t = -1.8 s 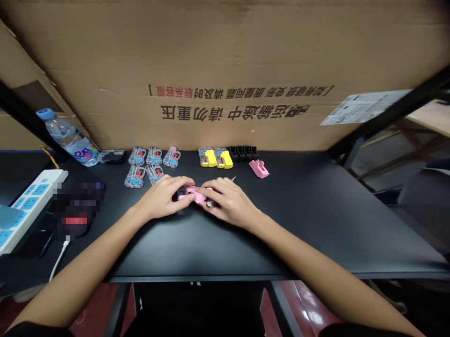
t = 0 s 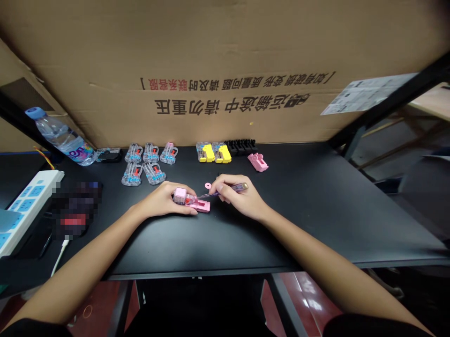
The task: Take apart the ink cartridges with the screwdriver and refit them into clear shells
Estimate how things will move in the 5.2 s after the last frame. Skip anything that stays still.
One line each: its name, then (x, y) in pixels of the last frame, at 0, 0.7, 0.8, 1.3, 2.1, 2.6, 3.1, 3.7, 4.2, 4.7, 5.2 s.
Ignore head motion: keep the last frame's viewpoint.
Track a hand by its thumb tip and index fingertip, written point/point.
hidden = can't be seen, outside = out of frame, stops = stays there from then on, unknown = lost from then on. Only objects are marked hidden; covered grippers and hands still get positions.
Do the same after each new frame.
purple screwdriver: (229, 189) (227, 190) (229, 190) (225, 193) (220, 191) (217, 194) (234, 182) (226, 189) (213, 196) (223, 184) (230, 178)
clear ink cartridge with pink cap: (185, 198) (185, 197) (185, 197) (181, 192) (182, 192) (180, 190) (177, 190) (178, 192) (159, 168) (163, 170) (168, 173)
pink cartridge clip: (201, 206) (201, 205) (201, 204) (196, 188) (196, 186) (195, 186) (196, 196) (195, 206) (183, 169) (182, 170) (186, 172)
small pink ring: hidden hidden hidden hidden hidden hidden hidden hidden (186, 198) (197, 194) (205, 191)
left hand: (197, 214)/(196, 200) (196, 213)/(196, 198) (196, 211)/(196, 197) (190, 198)/(193, 184) (191, 197)/(193, 182) (190, 198)/(192, 182) (192, 204)/(193, 192) (189, 210)/(193, 190) (179, 171)/(171, 167) (180, 174)/(174, 168) (177, 179)/(172, 170)
right hand: (215, 185)/(211, 195) (211, 182)/(209, 198) (212, 181)/(208, 195) (208, 191)/(201, 195) (204, 188)/(211, 203) (201, 192)/(204, 204) (221, 171)/(213, 183) (209, 181)/(206, 192) (201, 197)/(197, 198) (210, 183)/(209, 191) (220, 176)/(216, 183)

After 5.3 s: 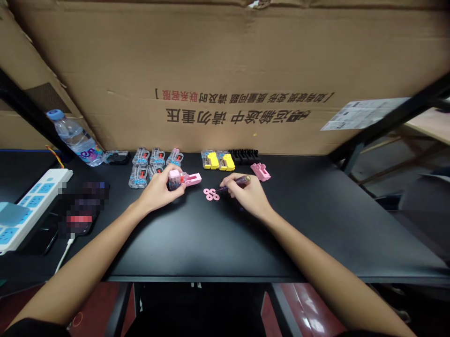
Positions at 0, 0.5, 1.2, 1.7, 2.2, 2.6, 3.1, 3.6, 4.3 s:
purple screwdriver: (235, 183) (235, 184) (228, 194) (224, 201) (226, 204) (229, 202) (252, 177) (264, 172) (262, 169)
clear ink cartridge with pink cap: (176, 179) (183, 186) (195, 190) (193, 192) (196, 197) (194, 196) (181, 175) (188, 185) (189, 183)
pink cartridge clip: (193, 179) (200, 185) (213, 195) (211, 195) (210, 198) (210, 194) (233, 175) (253, 178) (252, 176)
left hand: (184, 186)/(182, 177) (190, 191)/(187, 185) (198, 200)/(198, 187) (192, 198)/(197, 188) (194, 200)/(198, 193) (190, 198)/(196, 192) (184, 185)/(182, 159) (190, 190)/(189, 162) (189, 184)/(194, 177)
right hand: (227, 181)/(222, 188) (227, 174)/(221, 185) (210, 197)/(206, 197) (208, 199)/(204, 198) (210, 197)/(206, 196) (212, 194)/(207, 193) (237, 169)/(236, 172) (258, 174)/(258, 177) (253, 165)/(249, 168)

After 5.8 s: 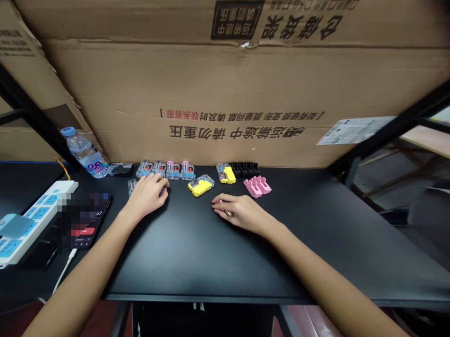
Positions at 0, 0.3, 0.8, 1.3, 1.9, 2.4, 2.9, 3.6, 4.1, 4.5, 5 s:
purple screwdriver: (229, 213) (224, 206) (222, 218) (220, 224) (225, 219) (249, 204) (246, 196) (230, 202) (230, 207) (229, 203) (236, 202)
clear ink cartridge with yellow cap: (204, 182) (203, 181) (191, 202) (191, 205) (185, 209) (186, 210) (187, 209) (187, 211) (188, 210) stops
yellow cartridge clip: (200, 188) (199, 189) (199, 205) (200, 208) (203, 213) (203, 219) (204, 216) (205, 218) (205, 219) (205, 216) (203, 210)
left hand: (164, 188)/(167, 188) (172, 189)/(173, 190) (193, 218)/(197, 185) (193, 216)/(198, 189) (198, 227)/(199, 208) (200, 227)/(199, 213) (200, 226)/(200, 211) (201, 227)/(202, 211) (201, 229)/(202, 212) (201, 226)/(203, 208) (200, 216)/(201, 202)
right hand: (218, 209)/(214, 211) (212, 202)/(205, 192) (208, 218)/(201, 212) (206, 216)/(200, 209) (212, 219)/(209, 214) (244, 187)/(237, 204) (236, 182)/(231, 200) (214, 202)/(214, 205) (213, 207)/(211, 210) (212, 199)/(215, 209) (217, 198)/(215, 204)

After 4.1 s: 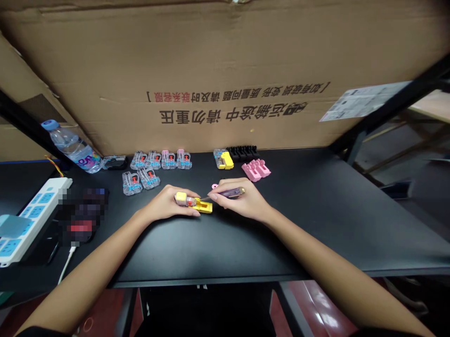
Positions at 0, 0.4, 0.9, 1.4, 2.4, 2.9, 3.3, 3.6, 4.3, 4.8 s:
purple screwdriver: (227, 193) (227, 189) (233, 187) (225, 195) (222, 191) (228, 188) (226, 190) (225, 190) (217, 197) (216, 193)
clear ink cartridge with yellow cap: (186, 199) (186, 199) (185, 196) (185, 196) (187, 198) (173, 185) (181, 196) (179, 196) (175, 186) (175, 184)
yellow cartridge clip: (203, 207) (203, 204) (201, 198) (200, 191) (200, 189) (195, 189) (200, 206) (198, 206) (188, 183) (188, 182)
left hand: (199, 217)/(200, 200) (199, 214)/(201, 196) (197, 204)/(199, 190) (194, 200)/(200, 189) (196, 206)/(200, 187) (194, 197)/(192, 188) (196, 210)/(198, 200) (195, 209)/(197, 200) (186, 188)/(186, 181) (184, 190)/(181, 182)
right hand: (210, 194)/(208, 198) (208, 187)/(212, 196) (213, 185)/(212, 191) (209, 195)/(204, 197) (207, 188)/(211, 201) (212, 184)/(218, 197) (212, 186)/(215, 198) (211, 186)/(217, 200) (206, 197)/(203, 200) (203, 193)/(201, 196)

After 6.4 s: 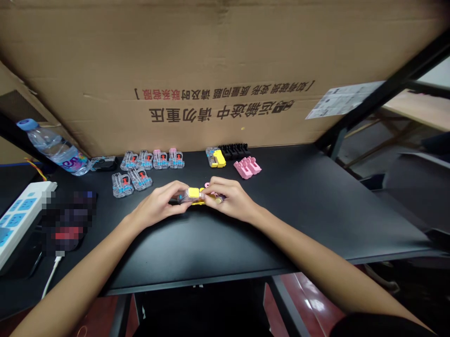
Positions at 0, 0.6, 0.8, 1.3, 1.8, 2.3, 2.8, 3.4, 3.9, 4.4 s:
purple screwdriver: (217, 198) (218, 200) (217, 200) (221, 196) (245, 166) (227, 170) (220, 173) (222, 171) (214, 198) (219, 191)
clear ink cartridge with yellow cap: (191, 195) (189, 198) (189, 199) (180, 193) (177, 184) (174, 192) (160, 186) (158, 181) (155, 177) (155, 177)
yellow cartridge clip: (201, 199) (203, 195) (202, 196) (202, 191) (235, 171) hidden hidden hidden (239, 170) (239, 170)
clear ink cartridge with yellow cap and clip: (216, 157) (216, 157) (216, 157) (216, 157) (216, 157) (215, 157) (207, 160) (208, 161) (192, 189) (184, 186)
left hand: (188, 204)/(189, 195) (186, 202)/(188, 195) (185, 200)/(189, 195) (183, 196)/(184, 185) (180, 190)/(178, 169) (180, 194)/(181, 187) (170, 189)/(167, 181) (172, 187)/(177, 170) (188, 195)/(190, 184) (178, 189)/(173, 179)
right hand: (203, 196)/(200, 197) (202, 196)/(198, 195) (202, 196)/(197, 194) (207, 190)/(203, 190) (240, 167)/(242, 172) (220, 167)/(218, 160) (213, 172)/(214, 164) (210, 172)/(214, 162) (197, 196)/(194, 188) (199, 194)/(200, 187)

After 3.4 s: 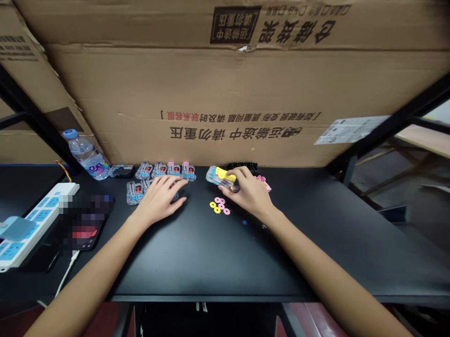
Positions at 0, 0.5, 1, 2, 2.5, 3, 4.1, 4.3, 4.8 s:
purple screwdriver: (233, 187) (225, 212) (231, 207) (229, 200) (230, 200) (229, 202) (231, 205) (229, 208) (226, 209)
clear ink cartridge with yellow cap and clip: (220, 177) (207, 201) (201, 198) (202, 215) (203, 214) (203, 214) (200, 208) stops
left hand: (184, 198)/(190, 183) (200, 208)/(203, 197) (192, 200)/(188, 191) (204, 229)/(204, 213) (204, 230)/(204, 215) (205, 228)/(206, 211) (200, 213)/(204, 203) stops
right hand: (221, 187)/(225, 178) (208, 209)/(206, 201) (211, 207)/(212, 201) (222, 196)/(220, 202) (218, 203)/(219, 205) (216, 205)/(216, 206) (220, 208)/(217, 207) (219, 211)/(214, 208) (216, 215)/(212, 209)

